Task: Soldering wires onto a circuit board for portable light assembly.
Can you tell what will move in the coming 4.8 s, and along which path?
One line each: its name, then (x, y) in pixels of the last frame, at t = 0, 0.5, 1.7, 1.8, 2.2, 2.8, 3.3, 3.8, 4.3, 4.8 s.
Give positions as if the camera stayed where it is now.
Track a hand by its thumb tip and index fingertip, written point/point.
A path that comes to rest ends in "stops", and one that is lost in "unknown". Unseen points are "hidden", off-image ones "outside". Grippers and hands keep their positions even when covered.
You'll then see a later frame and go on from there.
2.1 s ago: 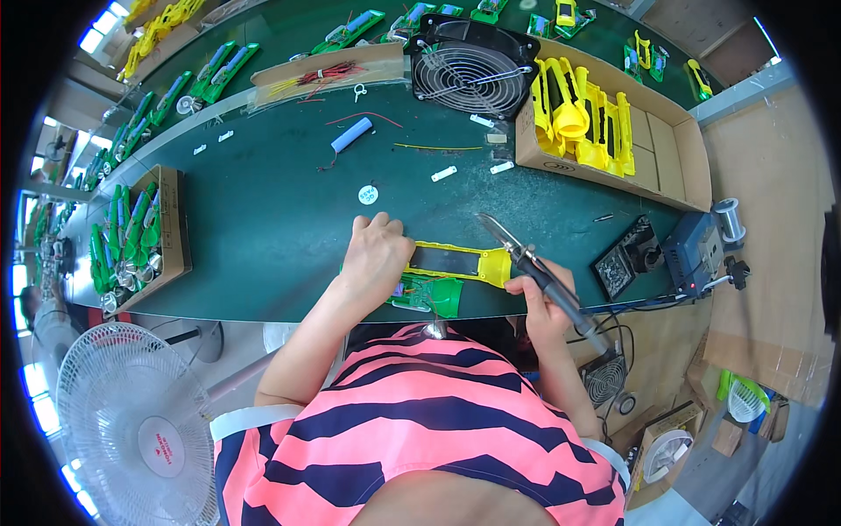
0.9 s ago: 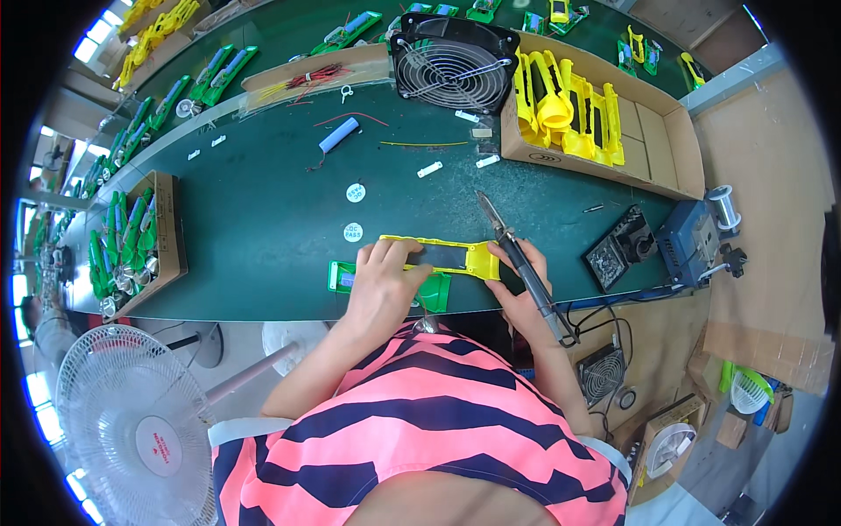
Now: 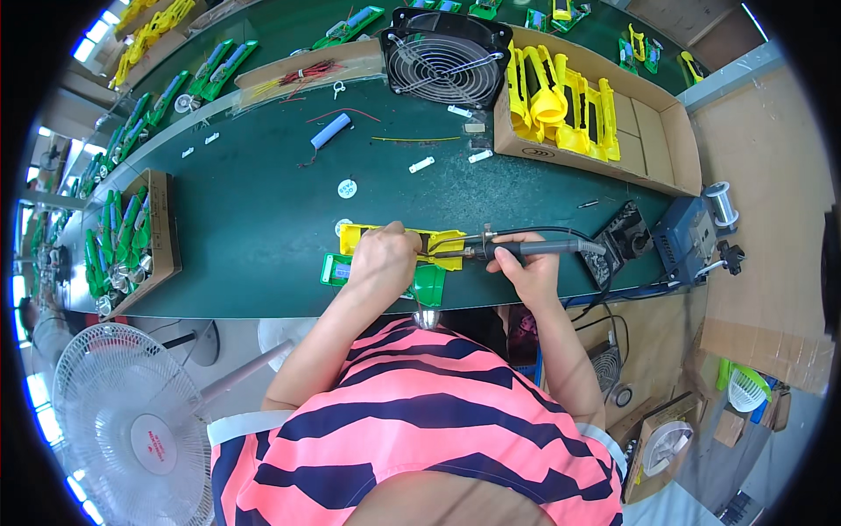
soldering iron: (515, 247) (515, 254) (499, 268) (504, 287) (513, 297) stops
yellow flashlight shell with solar panel: (402, 245) (401, 245) (415, 221) stops
green flashlight shell with circuit board: (385, 276) (385, 276) (404, 262) stops
left hand: (407, 250)/(412, 250) (407, 252)/(411, 250) (423, 272)/(423, 264) (423, 273)/(423, 267) (411, 269)/(409, 264) (412, 267)/(409, 262) (414, 266)/(410, 252) (367, 296)/(386, 275) (409, 284)/(420, 273) (407, 286)/(420, 275)
right hand: (494, 252)/(496, 241) (494, 257)/(494, 248) (465, 289)/(468, 253) (480, 293)/(482, 278) (494, 295)/(504, 280) (493, 292)/(500, 278) (501, 293)/(509, 282) (500, 292)/(509, 275) (504, 289)/(511, 280) (498, 291)/(504, 277)

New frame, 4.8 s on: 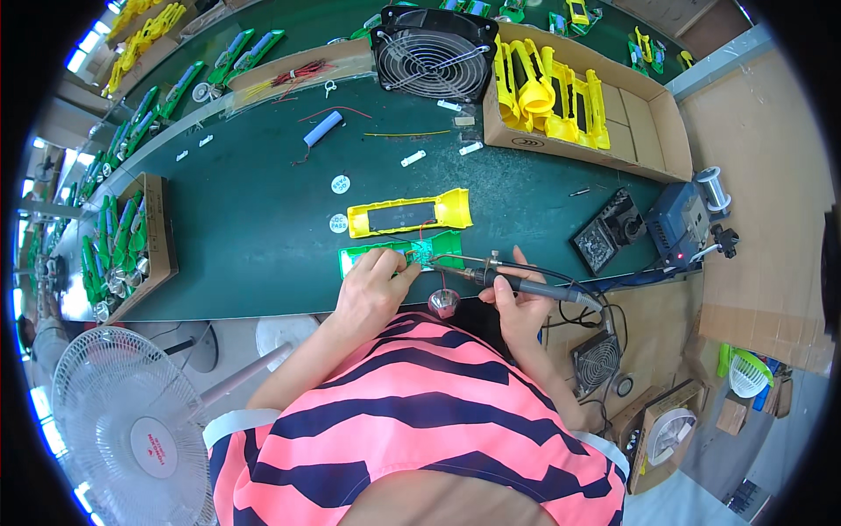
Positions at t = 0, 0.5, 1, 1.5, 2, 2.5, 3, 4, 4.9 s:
soldering iron: (513, 281) (517, 279) (542, 277) (595, 249) (601, 235) (633, 230) (610, 141) (518, 246) (488, 224)
yellow flashlight shell with solar panel: (407, 214) (407, 214) (404, 214) (417, 206) outside outside stops
green flashlight shell with circuit board: (399, 254) (399, 254) (401, 256) (432, 235) outside outside stops
yellow flashlight shell with solar panel: (597, 112) (597, 112) (597, 112) (597, 112) (597, 112) (597, 112) (594, 103) (434, 226) (433, 227)
green flashlight shell with circuit board: hidden hidden (496, 15) (496, 15) (496, 15) (496, 15) (494, 134) (392, 259) (392, 259)
left hand: (402, 280)/(415, 268) (402, 283)/(415, 269) (347, 212)/(357, 191) (385, 256)/(361, 226) outside (530, 29)/(536, 28) (525, 169)/(594, 143) (385, 221)/(386, 216) (380, 220)/(388, 217)
right hand: (493, 281)/(499, 267) (502, 276)/(506, 261) (529, 271)/(534, 261) (590, 244)/(593, 233) (594, 238)/(600, 231) (621, 227)/(633, 216) (596, 137)/(615, 115) (484, 252)/(498, 224) (465, 224)/(465, 218)

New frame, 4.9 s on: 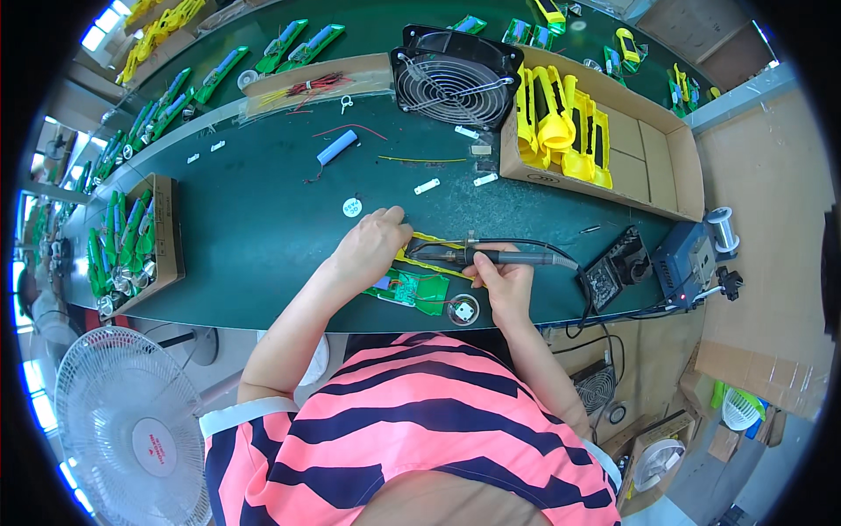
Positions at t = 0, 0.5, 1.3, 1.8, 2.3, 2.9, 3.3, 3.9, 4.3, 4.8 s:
soldering iron: (497, 256) (527, 270) (524, 285) (522, 280) (504, 277) (528, 265) (527, 265) (503, 273) (494, 270) (502, 267)
yellow flashlight shell with solar panel: (443, 255) (445, 258) (445, 258) (443, 258) (421, 254) (419, 254) (420, 254) (420, 254) (426, 252) (428, 250)
left hand: (391, 244)/(399, 241) (388, 245)/(395, 243) (392, 241)/(396, 239) (425, 289)/(435, 277) (437, 265)/(439, 260) (426, 260)/(428, 259) (427, 256)/(425, 259) (426, 257)/(426, 256) (396, 237)/(371, 234) (377, 256)/(377, 243)
right hand: (475, 255)/(475, 248) (502, 270)/(508, 253) (493, 293)/(510, 257) (492, 291)/(512, 254) (479, 285)/(493, 257) (506, 266)/(508, 256) (504, 267)/(506, 257) (474, 287)/(489, 254) (465, 290)/(482, 240) (474, 288)/(485, 238)

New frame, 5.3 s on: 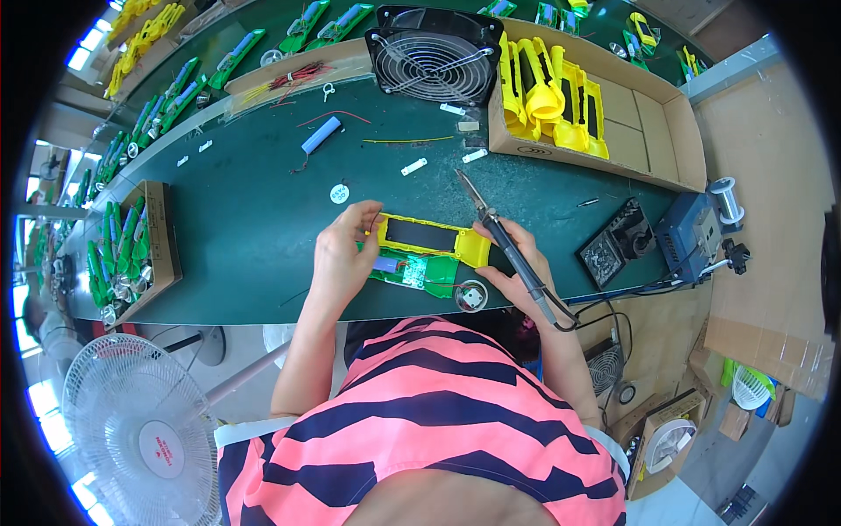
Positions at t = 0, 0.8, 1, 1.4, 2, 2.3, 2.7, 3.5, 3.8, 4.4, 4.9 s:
soldering iron: (507, 247) (484, 233) (478, 233) (478, 232) (465, 274) (466, 273) (465, 273) (512, 308) (513, 296) (512, 293) (522, 294)
yellow flashlight shell with solar panel: (430, 238) (424, 234) (422, 235) (423, 236) (427, 236) (429, 234) (426, 234) (428, 221) stops
left hand: (370, 237)/(379, 215) (374, 231)/(376, 234) (374, 232)/(378, 236) (373, 231)/(379, 234) (373, 228)/(376, 230) (373, 229)/(376, 230) (375, 229)/(374, 227) (410, 266)/(410, 262) (404, 264)/(404, 261) stops
right hand: (481, 273)/(487, 223) (463, 235)/(465, 226) (457, 235)/(458, 226) (458, 234)/(458, 226) (440, 298)/(452, 247) (440, 299)/(446, 249) (439, 297)/(451, 249) (484, 303)/(486, 292) (491, 295)/(501, 280) (490, 288)/(497, 274) (504, 290)/(511, 275)

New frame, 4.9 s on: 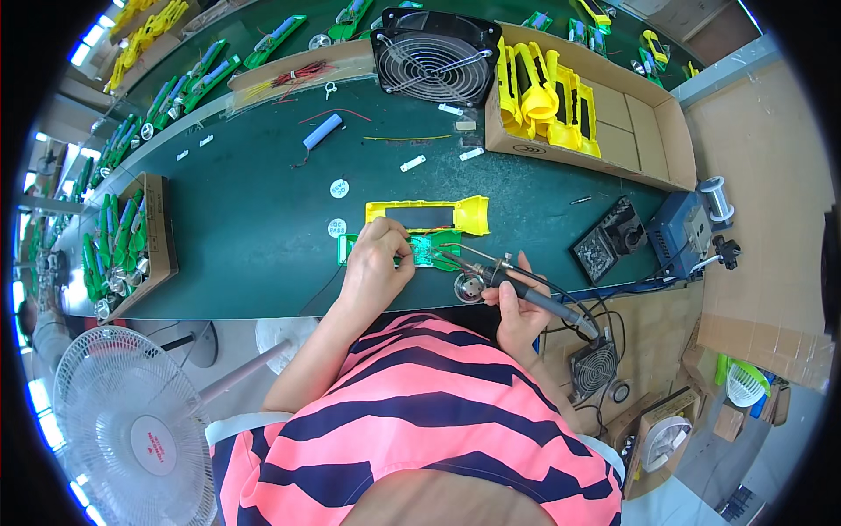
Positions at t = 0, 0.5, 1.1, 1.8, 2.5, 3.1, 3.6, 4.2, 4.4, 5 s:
soldering iron: (518, 288) (516, 292) (517, 289) (510, 286) (549, 276) (589, 269) (594, 262) (593, 305) (599, 296) (598, 135)
yellow flashlight shell with solar panel: (426, 216) (426, 216) (426, 216) (426, 216) (426, 216) (410, 226) (581, 13) stops
green flashlight shell with circuit board: (399, 250) (399, 250) (399, 250) (399, 250) (399, 250) (418, 249) (593, 24) (598, 20) stops
green flashlight shell with circuit board: hidden hidden hidden hidden hidden (600, 36) (600, 36) (608, 44) (606, 47) (585, 157)
left hand: (401, 254)/(400, 252) (380, 275)/(358, 286) (401, 271)/(407, 260) (400, 273)/(408, 264) (386, 238)/(392, 222) (382, 271)/(364, 248) (546, 25)/outside (594, 55)/(604, 54) (597, 64)/(602, 67) (524, 173)/(550, 139)
right hand: (499, 284)/(506, 270) (493, 290)/(502, 273) (494, 285)/(500, 273) (485, 284)/(491, 270) (533, 271)/(542, 258) (578, 262)/(586, 253) (588, 267)/(597, 259) (571, 291)/(579, 285) (580, 289)/(591, 279) (587, 128)/(605, 117)

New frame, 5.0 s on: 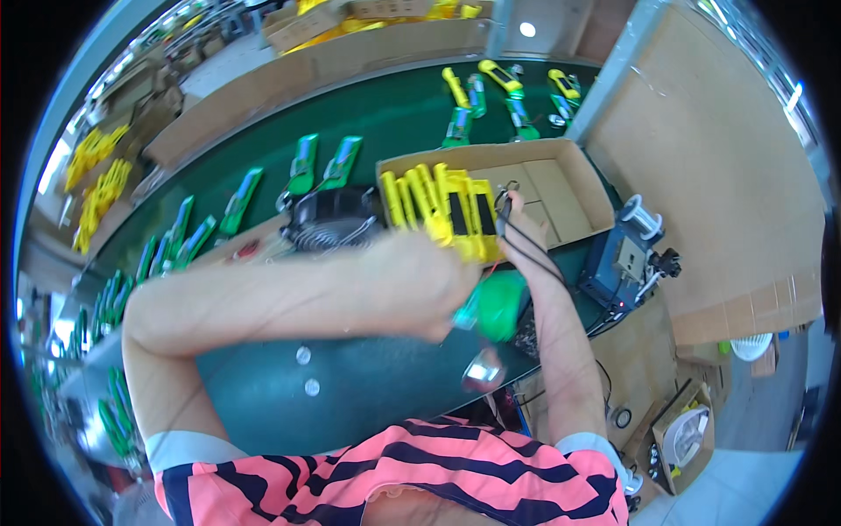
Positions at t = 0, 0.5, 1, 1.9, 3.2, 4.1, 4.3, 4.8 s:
soldering iron: (507, 217) (567, 205) (453, 350) (442, 357) (462, 366) (437, 364) (462, 361) (456, 346)
yellow flashlight shell with solar panel: (486, 218) (514, 203) (399, 356) (391, 368) (397, 367) (366, 365) stops
green flashlight shell with circuit board: (460, 302) (358, 399) (350, 403) stops
left hand: (432, 312)/(442, 277) (390, 382)/(374, 338) (362, 362)/(362, 354) (357, 374)/(358, 372) (351, 369)/(354, 368) (377, 377)/(380, 369) (371, 369)/(373, 366) (372, 367)/(374, 366)
right hand: (493, 218)/(509, 195) (551, 211)/(554, 185) (439, 345)/(434, 333) (422, 360)/(422, 354) (443, 382)/(455, 352) (421, 371)/(423, 349) (441, 370)/(443, 356) (438, 355)/(438, 344)

